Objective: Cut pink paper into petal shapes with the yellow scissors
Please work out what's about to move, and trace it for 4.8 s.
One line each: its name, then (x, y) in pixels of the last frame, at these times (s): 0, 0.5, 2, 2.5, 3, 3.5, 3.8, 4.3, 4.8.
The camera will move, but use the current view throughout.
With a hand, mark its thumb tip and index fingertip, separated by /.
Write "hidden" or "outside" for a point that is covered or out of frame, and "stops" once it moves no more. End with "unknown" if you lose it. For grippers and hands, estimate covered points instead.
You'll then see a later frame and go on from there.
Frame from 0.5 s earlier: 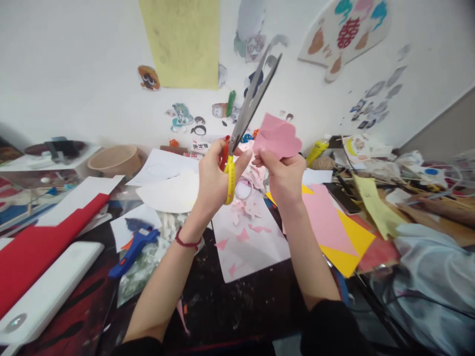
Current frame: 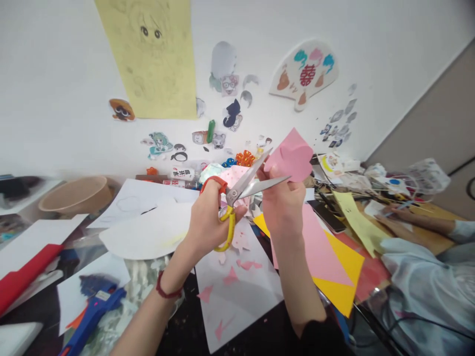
folded pink paper piece: (290, 158) (277, 161) (287, 167) (287, 169) (292, 167) (297, 166) (300, 166) (298, 167) (299, 171)
left hand: (244, 205)/(228, 197) (245, 203)/(231, 196) (249, 206)/(234, 199) (248, 209)/(226, 207) (251, 211)/(226, 206) (250, 212)/(224, 209) (250, 213)/(224, 211) (245, 213)/(225, 211) (246, 214)/(223, 216)
right hand: (271, 166)/(269, 162) (250, 174)/(253, 169) (256, 180)/(261, 171) (257, 182)/(263, 173) (260, 182)/(271, 175) (261, 183)/(275, 183) (264, 183)/(275, 192) (267, 185)/(277, 194) (269, 186)/(280, 196)

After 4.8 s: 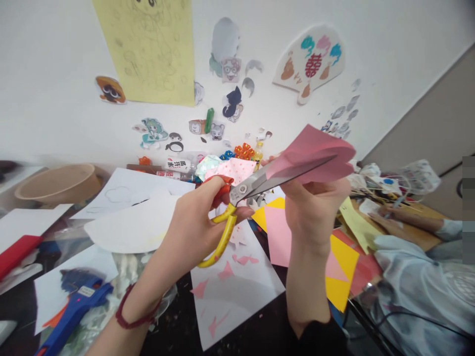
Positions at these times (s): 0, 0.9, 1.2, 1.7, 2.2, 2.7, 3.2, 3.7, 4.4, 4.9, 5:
scissors with yellow and red handles: (240, 192) (244, 196) (246, 198) (248, 201) (248, 201) (246, 200) (208, 196) (152, 154) (193, 173) (225, 195) (225, 194)
folded pink paper piece: (312, 157) (324, 163) (330, 165) (334, 167) (334, 166) (331, 167) (313, 163) (265, 178) (231, 188) (239, 217) (238, 215)
left hand: (248, 207)/(221, 208) (250, 212)/(220, 215) (250, 214)/(219, 219) (251, 216)/(218, 222) (251, 216)/(218, 221) (242, 222)/(222, 217) (208, 212)/(199, 212) (211, 183)/(185, 188) (223, 192)/(191, 200) (234, 212)/(207, 210) (234, 210)/(206, 209)
right hand: (276, 175)/(287, 186) (289, 181)/(296, 186) (290, 183)/(299, 187) (291, 184)/(306, 177) (293, 186)/(302, 182) (294, 185)/(302, 190) (282, 182)/(287, 188) (244, 200)/(247, 198) (227, 209)/(227, 202) unknown

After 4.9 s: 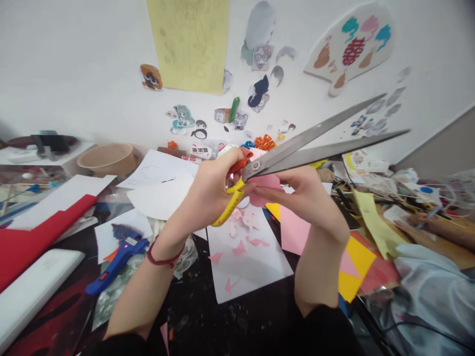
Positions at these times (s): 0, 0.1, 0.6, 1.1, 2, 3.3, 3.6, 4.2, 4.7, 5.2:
scissors with yellow and red handles: (254, 169) (254, 169) (245, 167) (242, 165) (250, 168) (256, 173) (257, 172) (259, 172) (261, 171) (265, 171)
folded pink paper piece: (264, 189) (264, 188) (338, 140) (351, 147) (306, 159) (310, 163) (313, 163) (316, 161) (322, 158) (328, 157)
left hand: (260, 186)/(238, 180) (260, 184)/(238, 179) (244, 177)/(227, 163) (251, 178)/(227, 164) (250, 183)/(229, 169) (264, 188)/(241, 173) (261, 186)/(238, 178) (264, 188)/(243, 178) (268, 188)/(246, 176) (272, 187)/(247, 181)

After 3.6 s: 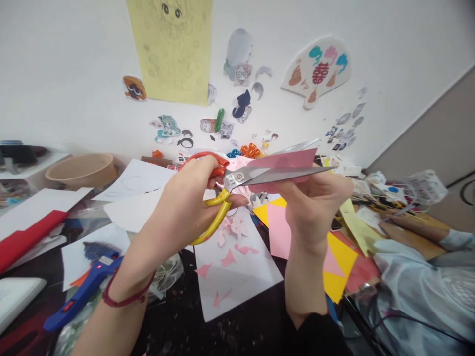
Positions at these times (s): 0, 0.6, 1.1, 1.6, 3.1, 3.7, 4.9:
scissors with yellow and red handles: (237, 178) (239, 178) (241, 177) (245, 176) (189, 157) (205, 163) (243, 180)
folded pink paper piece: (284, 167) (288, 166) (292, 163) (296, 162) (261, 166) (250, 177) (295, 157)
left hand: (242, 191)/(220, 184) (245, 193)/(224, 184) (248, 193)/(227, 182) (252, 192)/(229, 187) (241, 175)/(214, 181) (241, 181)/(212, 184) (244, 189)/(221, 181)
right hand: (266, 176)/(274, 175) (272, 173)/(279, 185) (278, 168)/(281, 188) (274, 167)/(275, 182) (253, 170)/(250, 172) (253, 177)/(257, 182) (290, 169)/(300, 167)

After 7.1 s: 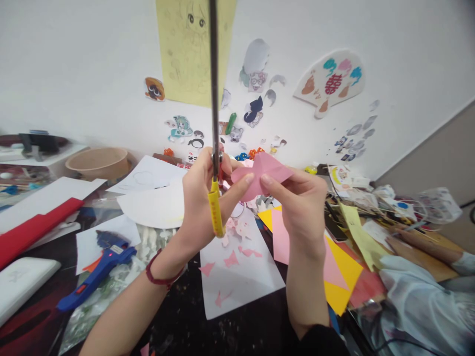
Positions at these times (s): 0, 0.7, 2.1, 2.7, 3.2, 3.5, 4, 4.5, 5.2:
scissors with yellow and red handles: (216, 160) (261, 178) (260, 189) (260, 190) stops
folded pink paper piece: (260, 175) (328, 157) (308, 178) (312, 180) stops
left hand: (257, 176)/(230, 178) (267, 192)/(243, 176) (264, 205)/(242, 187) (263, 208)/(242, 187) (263, 209)/(243, 187) (256, 207)/(243, 186) (263, 208)/(243, 187) (259, 207)/(243, 190) (264, 208)/(241, 193)
right hand: (262, 178)/(263, 180) (316, 166)/(318, 176) (292, 191)/(305, 186) (293, 194)/(308, 189) (297, 195)/(313, 190) (295, 195)/(310, 192) (294, 195)/(309, 191) (296, 193)/(310, 195) (296, 195)/(309, 197)

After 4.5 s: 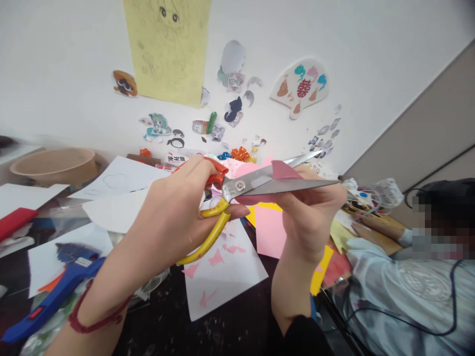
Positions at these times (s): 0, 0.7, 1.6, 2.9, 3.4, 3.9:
folded pink paper piece: (278, 175) (280, 174) (281, 174) (278, 178) (271, 186) (242, 183)
left hand: (235, 202)/(219, 186) (240, 203)/(218, 190) (239, 206)/(219, 193) (237, 210)/(207, 205) (233, 207)/(202, 207) unknown
right hand: (266, 186)/(276, 187) (266, 188)/(276, 188) (269, 187)/(278, 190) (269, 190)/(281, 190) (268, 194)/(279, 196) (244, 180)/(246, 181)

